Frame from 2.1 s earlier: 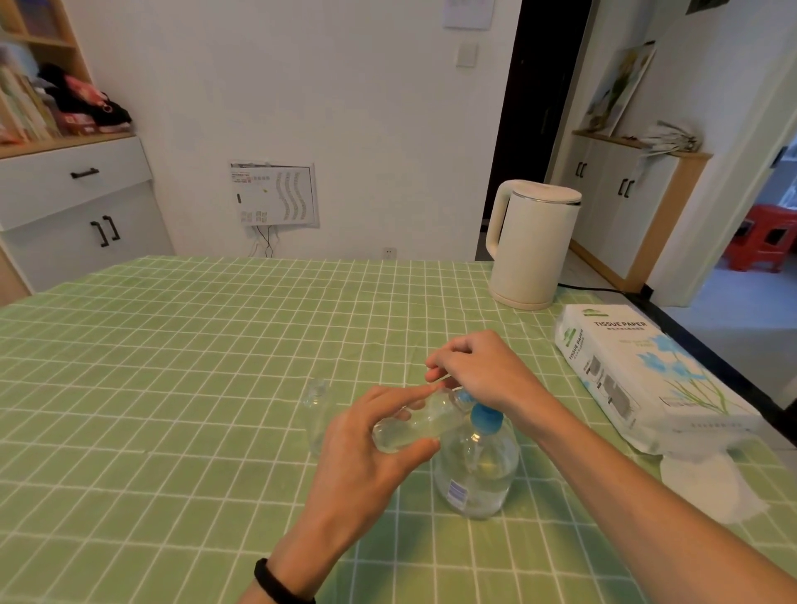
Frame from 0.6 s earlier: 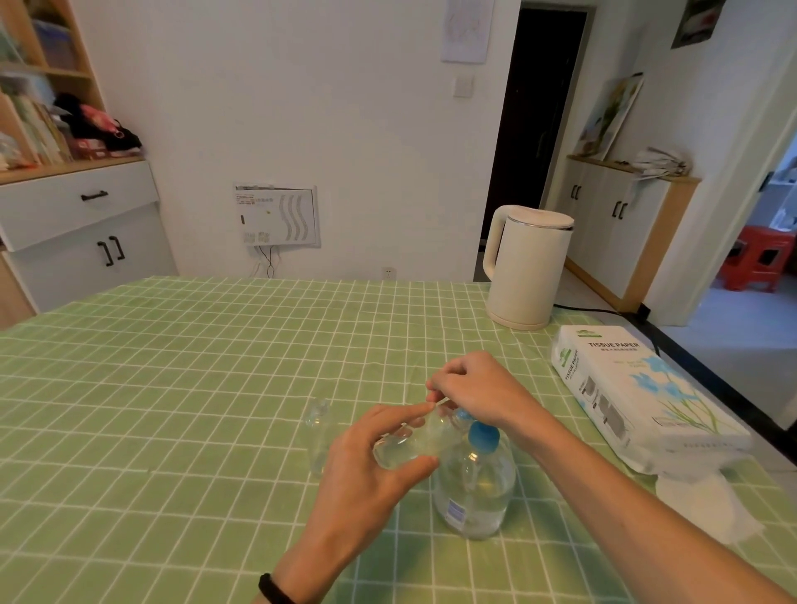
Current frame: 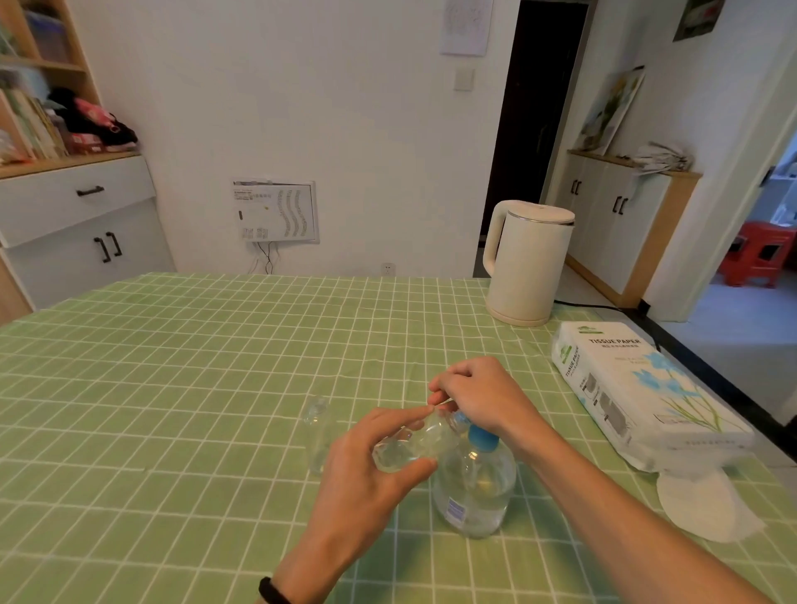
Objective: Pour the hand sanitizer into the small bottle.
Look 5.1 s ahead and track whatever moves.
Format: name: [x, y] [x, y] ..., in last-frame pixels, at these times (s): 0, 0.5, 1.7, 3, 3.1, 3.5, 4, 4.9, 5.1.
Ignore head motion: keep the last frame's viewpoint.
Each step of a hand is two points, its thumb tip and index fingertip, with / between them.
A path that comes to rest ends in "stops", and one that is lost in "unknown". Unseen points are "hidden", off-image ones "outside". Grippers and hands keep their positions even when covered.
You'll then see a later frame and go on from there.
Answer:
right hand: [440, 381]/[428, 392] [440, 380]/[429, 389] [439, 380]/[429, 393] [437, 381]/[427, 391] [438, 381]/[427, 392] [435, 363]/[426, 379] [441, 381]/[428, 391] stops

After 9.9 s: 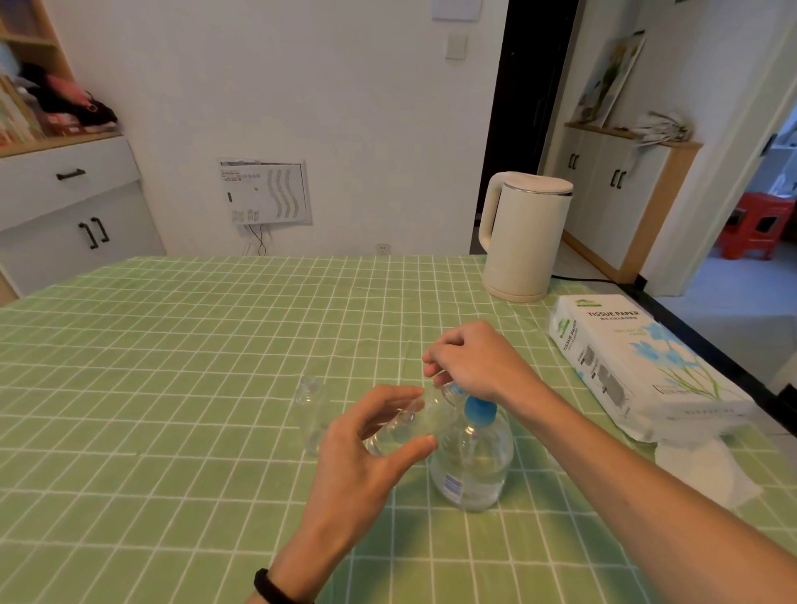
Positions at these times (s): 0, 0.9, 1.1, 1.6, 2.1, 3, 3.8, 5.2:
right hand: [434, 353]/[425, 371] [436, 352]/[423, 368] [436, 357]/[423, 373] [431, 349]/[420, 361] [438, 355]/[424, 370] [428, 338]/[420, 352] [426, 335]/[419, 352] [434, 339]/[422, 349]

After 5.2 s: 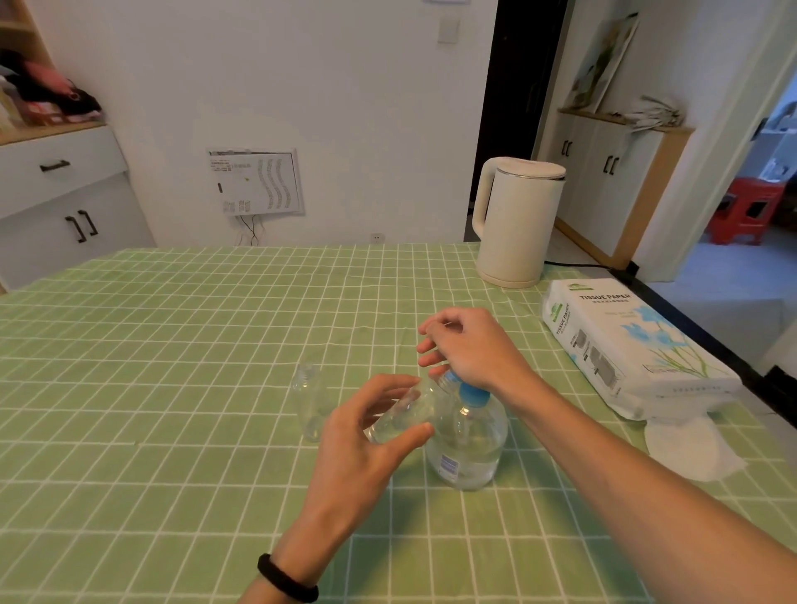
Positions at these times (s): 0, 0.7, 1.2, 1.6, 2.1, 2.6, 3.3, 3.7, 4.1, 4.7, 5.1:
right hand: [429, 323]/[418, 333] [432, 331]/[419, 337] [425, 319]/[417, 326] [432, 330]/[420, 337] [432, 319]/[420, 324] [432, 326]/[422, 331] [436, 329]/[423, 337] [434, 318]/[424, 325] [437, 328]/[424, 338] [441, 335]/[424, 334] [435, 317]/[423, 316]

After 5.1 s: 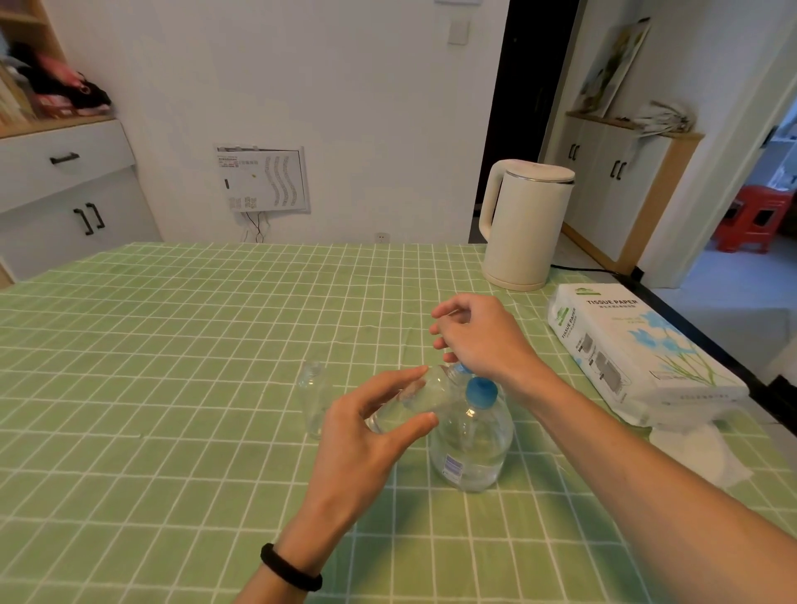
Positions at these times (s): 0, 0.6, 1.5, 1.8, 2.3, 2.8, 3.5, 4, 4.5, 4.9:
right hand: [443, 318]/[430, 317] [450, 334]/[432, 334] [451, 332]/[433, 331] [448, 321]/[432, 320] [454, 335]/[433, 335] [454, 334]/[432, 333] [456, 329]/[433, 326] [449, 324]/[432, 325] [454, 336]/[431, 339] [450, 322]/[433, 319]

